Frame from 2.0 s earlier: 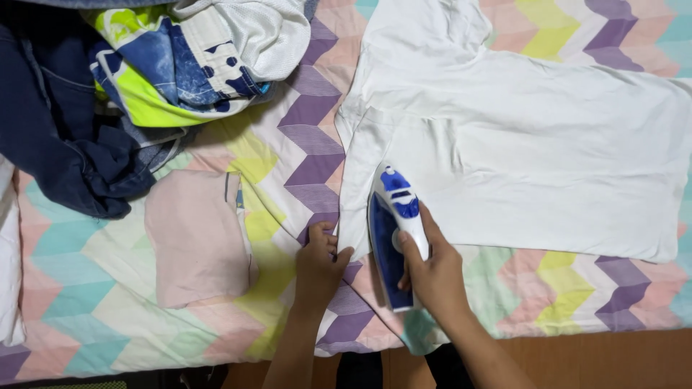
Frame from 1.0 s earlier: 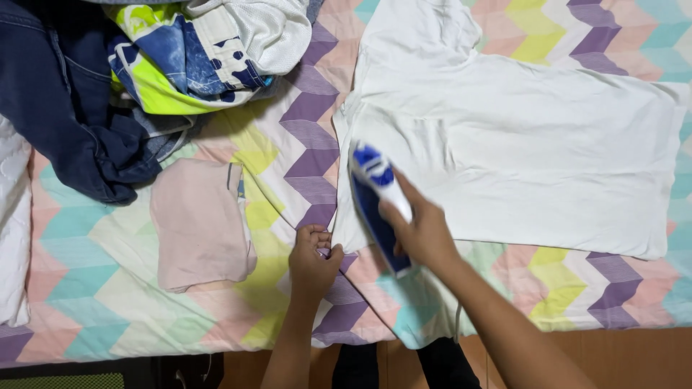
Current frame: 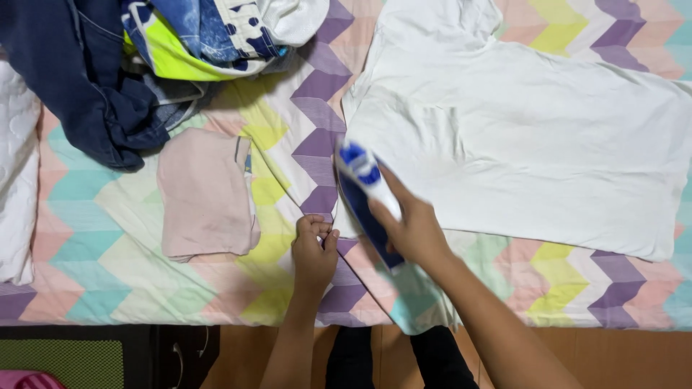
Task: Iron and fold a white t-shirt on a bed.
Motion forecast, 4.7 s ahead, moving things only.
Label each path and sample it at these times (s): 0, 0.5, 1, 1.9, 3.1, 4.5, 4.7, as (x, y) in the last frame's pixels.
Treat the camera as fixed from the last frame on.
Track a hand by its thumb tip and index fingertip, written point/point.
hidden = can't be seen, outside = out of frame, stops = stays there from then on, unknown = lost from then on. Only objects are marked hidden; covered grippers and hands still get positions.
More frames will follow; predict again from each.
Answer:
blue and white iron: (372, 201) (369, 221) (366, 242) (480, 216) (556, 219) outside outside
left hand: (335, 230)/(320, 219) (335, 230)/(319, 219) (332, 229)/(321, 220) (402, 190)/(410, 172) (528, 191)/(541, 161) (488, 181)/(484, 148) (384, 152)/(362, 124)
right hand: (372, 204)/(380, 164) (372, 229)/(380, 189) (370, 252)/(381, 212) (522, 213)/(544, 182) (643, 209)/(659, 186) outside (560, 188)/(556, 173)

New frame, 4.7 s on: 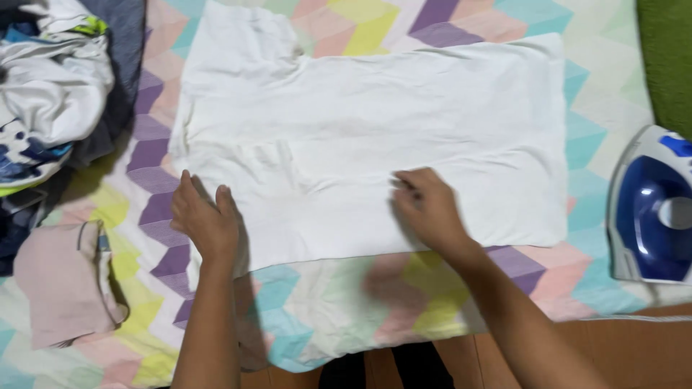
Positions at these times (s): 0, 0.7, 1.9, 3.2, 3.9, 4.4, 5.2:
blue and white iron: (657, 207) (657, 207) (657, 207) (621, 196) (477, 228) (338, 176) (371, 203)
white t-shirt: (373, 153) (359, 151) (376, 148) stops
left hand: (223, 190)/(184, 171) (199, 204)/(197, 195) (244, 213)/(246, 183) (590, 191)/(582, 148) (275, 207)/(264, 197) (248, 220)/(216, 216) (231, 223)/(208, 218)
right hand: (396, 192)/(398, 173) (295, 188)/(288, 186) (283, 213)/(279, 180) (656, 212)/outside (511, 253)/(549, 195) (286, 189)/(305, 141) (311, 225)/(337, 183)

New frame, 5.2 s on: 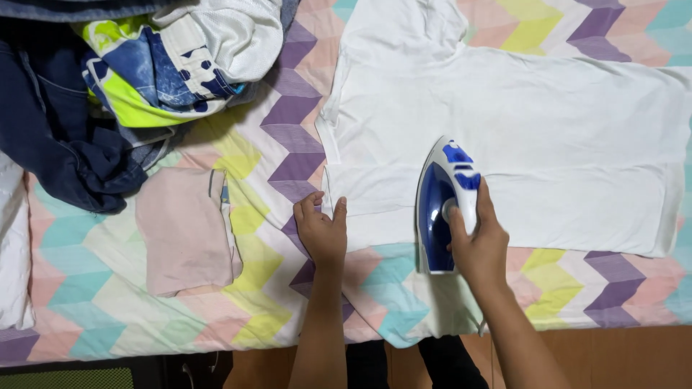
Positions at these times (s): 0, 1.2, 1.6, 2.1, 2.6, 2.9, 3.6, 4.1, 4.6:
blue and white iron: (448, 203) (405, 178) (378, 187) (346, 182) (362, 209) (413, 306) outside outside outside
left hand: (345, 202)/(321, 195) (335, 201)/(323, 199) (331, 201)/(322, 202) (315, 201)/(318, 197) (308, 204)/(313, 188) (316, 211)/(314, 199) (459, 195)/(453, 162) (430, 93)/(414, 57) (337, 40)/(323, 43)
right hand: (454, 209)/(482, 173) (407, 193)/(436, 151) (385, 200)/(410, 158) (349, 190)/(368, 143) (353, 227)/(370, 179) (428, 316)/(420, 260) outside (632, 123)/(667, 79) (626, 116)/(652, 88)

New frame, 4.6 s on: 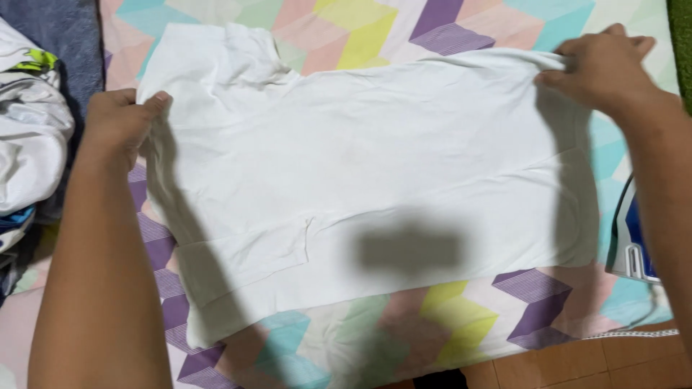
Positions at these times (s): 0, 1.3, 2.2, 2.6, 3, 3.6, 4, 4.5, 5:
white t-shirt: (368, 182) (385, 239) (387, 234) (383, 237) (385, 234) (379, 217) (368, 218) (386, 226) (383, 225)
left hand: (164, 101)/(157, 105) (175, 260)/(163, 229) (221, 253)/(197, 238) (221, 259)/(175, 228) (226, 278)/(189, 233) (129, 183)/(76, 157) (125, 229)/(97, 194) (202, 289)/(201, 255) (217, 279)/(216, 253)
right hand: (535, 89)/(559, 48) (308, 253)/(316, 239) (321, 256)/(331, 224) (395, 242)/(405, 225) (566, 221)/(597, 203) (691, 56)/outside (664, 126)/(662, 97) (591, 213)/(605, 183) (569, 116)/(585, 113)

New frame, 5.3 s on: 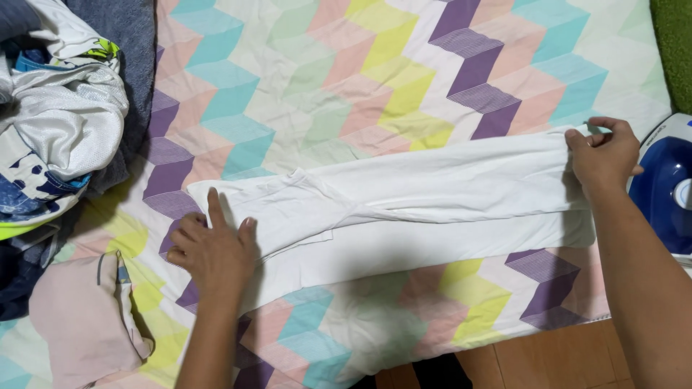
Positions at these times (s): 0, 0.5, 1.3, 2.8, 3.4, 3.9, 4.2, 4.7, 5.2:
blue and white iron: (665, 182) (665, 182) outside hidden (506, 178) stops
left hand: (257, 226)/(222, 195) (316, 216)/(283, 183) (565, 208)/(571, 171) (270, 220)/(256, 202) (247, 267)/(225, 268) (229, 262)/(223, 266) (228, 264)/(222, 267) (240, 239)/(231, 245) (282, 239)/(260, 220)
right hand: (563, 137)/(586, 126) (553, 146)/(563, 116) (672, 184)/outside unknown

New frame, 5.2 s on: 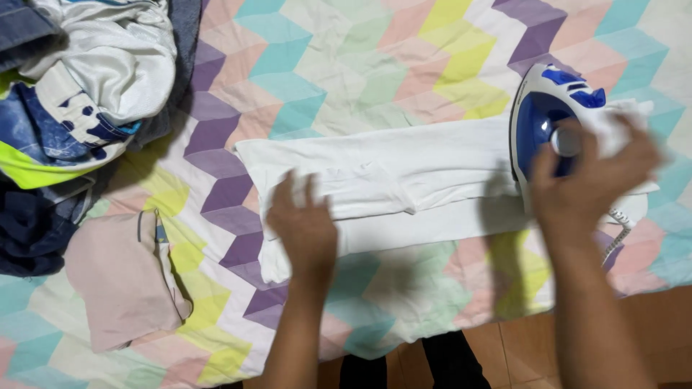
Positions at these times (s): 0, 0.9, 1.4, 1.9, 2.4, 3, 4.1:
blue and white iron: (555, 138) (481, 189) (416, 184) (416, 184) (416, 184) (407, 181) (597, 185)
left hand: (329, 200)/(309, 180) (377, 181)/(380, 161) (376, 188)/(372, 157) (378, 186)/(375, 158) (376, 188)/(374, 158) (372, 188)/(367, 159) (366, 199)/(393, 162)
right hand: (543, 156)/(558, 134) (499, 191)/(516, 157) (494, 175)/(491, 163) (516, 192)/(515, 206) (613, 179)/(610, 188) (407, 190)/(419, 140) (621, 182)/(663, 146)

